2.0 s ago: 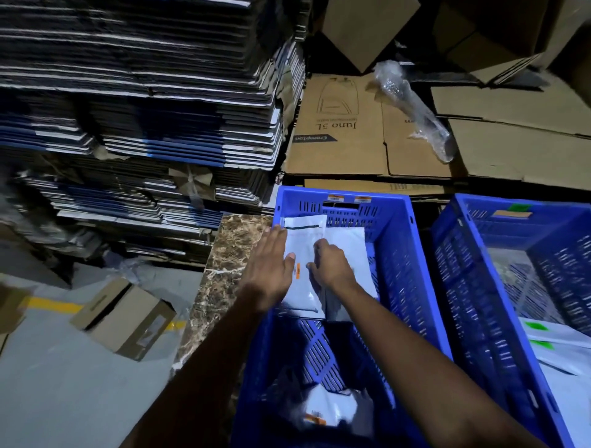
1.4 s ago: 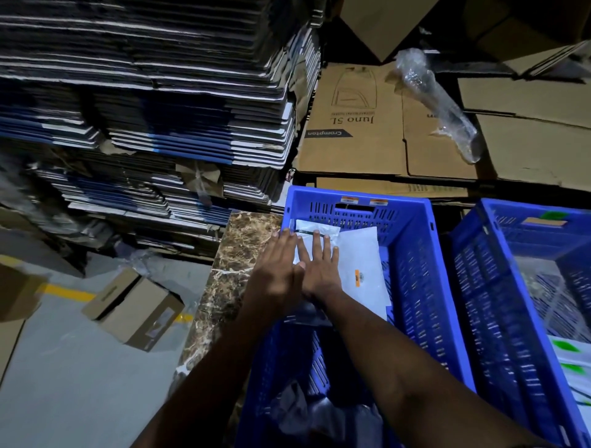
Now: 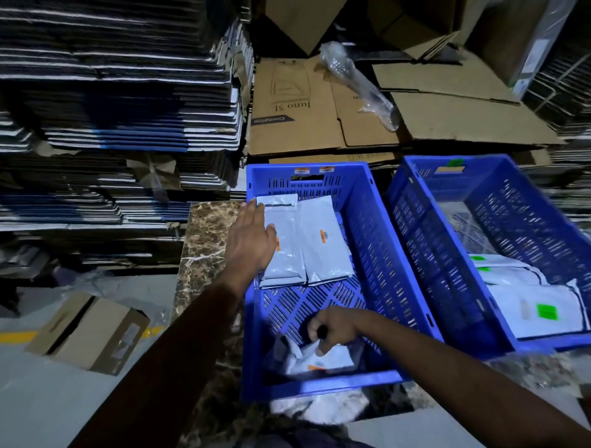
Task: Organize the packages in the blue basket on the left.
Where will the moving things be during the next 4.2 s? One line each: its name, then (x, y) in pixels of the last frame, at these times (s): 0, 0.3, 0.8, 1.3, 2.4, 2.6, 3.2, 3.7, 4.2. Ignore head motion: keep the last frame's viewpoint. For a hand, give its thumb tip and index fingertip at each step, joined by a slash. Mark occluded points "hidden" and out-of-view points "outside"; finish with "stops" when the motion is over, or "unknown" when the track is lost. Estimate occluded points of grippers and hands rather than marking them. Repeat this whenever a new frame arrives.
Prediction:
crumpled white mailer with orange label: (319, 357) (321, 275) (320, 228) (324, 233) stops
left hand: (270, 223)/(258, 201) (273, 226)/(264, 201) (284, 229)/(286, 205) (278, 228)/(273, 206) (287, 236)/(282, 219) (289, 231)/(286, 219) (290, 229)/(283, 213) (290, 241)/(285, 223) (292, 242)/(286, 226)
right hand: (320, 354)/(314, 341) (325, 274)/(336, 271) (328, 220)/(340, 205) (311, 225)/(307, 218) (307, 230)/(314, 207) (303, 231)/(308, 211) (307, 223)/(308, 207) (311, 242)/(314, 220) (309, 241)/(311, 220)

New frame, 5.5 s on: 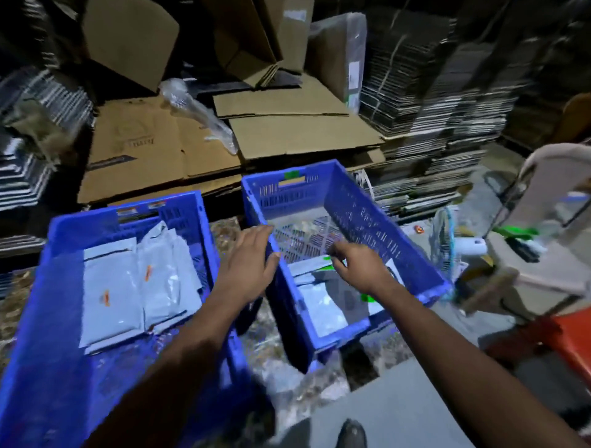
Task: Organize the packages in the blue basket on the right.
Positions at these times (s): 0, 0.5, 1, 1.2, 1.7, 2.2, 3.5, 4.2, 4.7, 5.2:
flat white mailer with green sticker: (312, 266) (319, 262) (298, 273) (299, 266) (299, 227) (273, 243) (266, 239) stops
left hand: (276, 252)/(268, 229) (290, 261)/(278, 230) (266, 270)/(252, 238) (260, 258)/(248, 227) (250, 233)/(238, 205) (248, 232)/(236, 206) (252, 228)/(235, 210) (249, 236)/(235, 214) (248, 231)/(233, 209) (248, 232)/(234, 209)
right hand: (334, 260)/(330, 255) (329, 265)/(323, 262) (320, 277)/(319, 270) (316, 272)/(319, 266) (305, 224)/(299, 227) (275, 254)/(273, 241) (248, 248)/(247, 231) (255, 263)/(255, 247) (275, 258)/(274, 240) (325, 275)/(313, 274)

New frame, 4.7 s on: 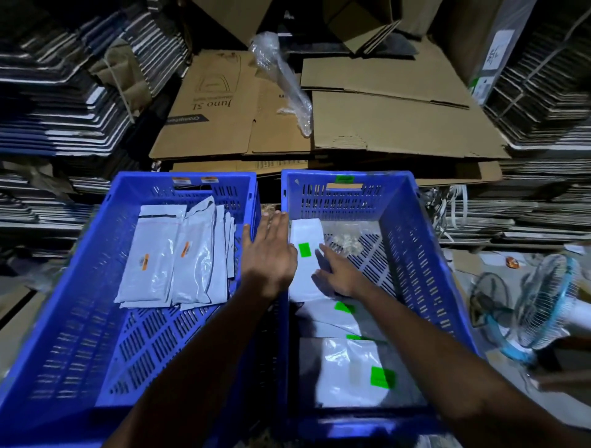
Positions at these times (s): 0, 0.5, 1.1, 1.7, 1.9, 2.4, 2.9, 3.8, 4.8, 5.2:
puffy white mailer with green sticker: (340, 317) (344, 307) (316, 253) (308, 256) stops
wide white mailer with green sticker: (358, 372) (358, 372) (358, 372) (358, 372) (358, 372) (358, 372) (358, 372) (358, 372) (358, 372) (360, 360)
right hand: (316, 270)/(323, 247) (366, 314)/(354, 306) (332, 240)/(309, 240) (300, 262)/(310, 238) (298, 265)/(306, 240) (295, 244)/(300, 222) (291, 244)/(297, 225) (296, 267)/(299, 244) (342, 315)/(355, 320) (363, 345)/(368, 333)

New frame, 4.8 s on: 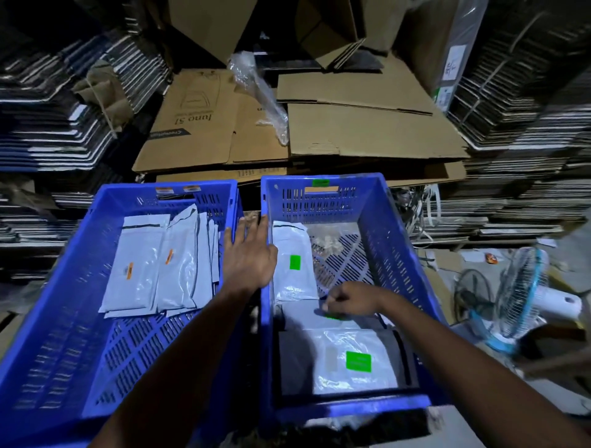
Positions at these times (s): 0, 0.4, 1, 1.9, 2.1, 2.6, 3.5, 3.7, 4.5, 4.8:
wide white mailer with green sticker: (342, 361) (341, 349) (328, 258) stops
short folded white mailer with green sticker: hidden hidden (343, 367) (343, 367) (343, 367) (343, 367) (343, 367) (343, 367) (344, 360) (341, 306)
left hand: (271, 242)/(262, 212) (271, 241)/(262, 212) (272, 241)/(264, 212) (304, 255)/(295, 254) (300, 257)/(296, 246) (300, 246)/(297, 234) (301, 269)/(295, 255) (302, 270)/(297, 256) (342, 329)/(330, 332) (335, 305)/(324, 303)
right hand: (323, 309)/(336, 314) (343, 335)/(347, 322) (338, 253)/(341, 244) (320, 266)/(318, 242) (320, 250)/(321, 233) (314, 246)/(315, 227) (323, 271)/(321, 249) (322, 269)/(321, 247) (369, 350)/(357, 333) (360, 281)/(354, 259)

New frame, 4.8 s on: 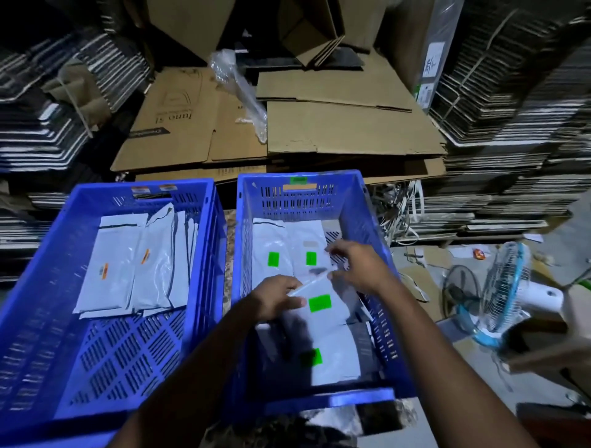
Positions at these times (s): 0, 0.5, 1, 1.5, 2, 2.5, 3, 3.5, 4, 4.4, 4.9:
short folded white mailer with green sticker: (316, 303) (295, 245) (273, 242) stops
narrow white mailer with green sticker: (306, 309) (306, 309) (306, 309) (299, 309) (292, 309) (294, 286) (307, 252) stops
left hand: (307, 302)/(298, 300) (281, 240)/(270, 211) (245, 228)/(243, 197) (248, 234)/(245, 202) (252, 232)/(243, 201) (265, 223)/(244, 199) stops
right hand: (333, 277)/(328, 255) (305, 255)/(310, 250) (263, 242)/(267, 226) (254, 248)/(258, 228) (281, 301)/(288, 297) (317, 279)/(307, 273) (335, 279)/(316, 255) (303, 278)/(311, 253) (305, 255)/(308, 238) (297, 244)/(299, 226) (297, 245)/(299, 229)

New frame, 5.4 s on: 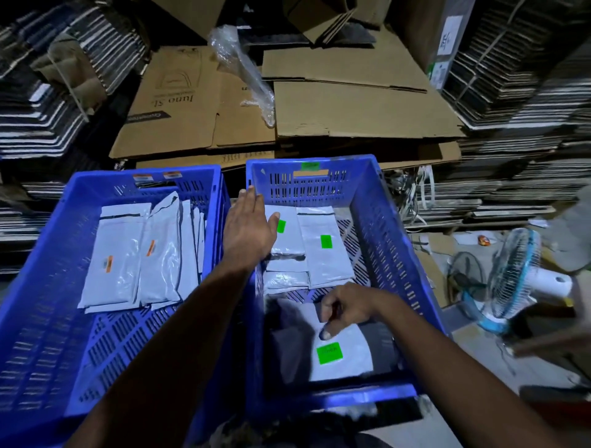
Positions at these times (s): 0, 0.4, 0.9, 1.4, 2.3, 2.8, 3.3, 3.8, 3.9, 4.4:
white mailer with green sticker: (330, 349) (323, 295) (322, 236) (322, 240) (322, 240) (322, 240) (322, 240) (322, 240) (322, 240) hidden
long white mailer with green sticker: hidden (334, 353) (334, 353) (334, 353) (334, 353) (334, 353) (334, 353) (334, 352) (334, 353) (318, 261)
right hand: (326, 338)/(328, 324) (333, 292)/(338, 291) (328, 230)/(336, 230) (307, 233)/(310, 213) (302, 227)/(306, 212) (305, 254)/(306, 233) (306, 251)/(309, 231) (341, 349)/(334, 324) (346, 351)/(339, 332) (330, 248)/(340, 251)

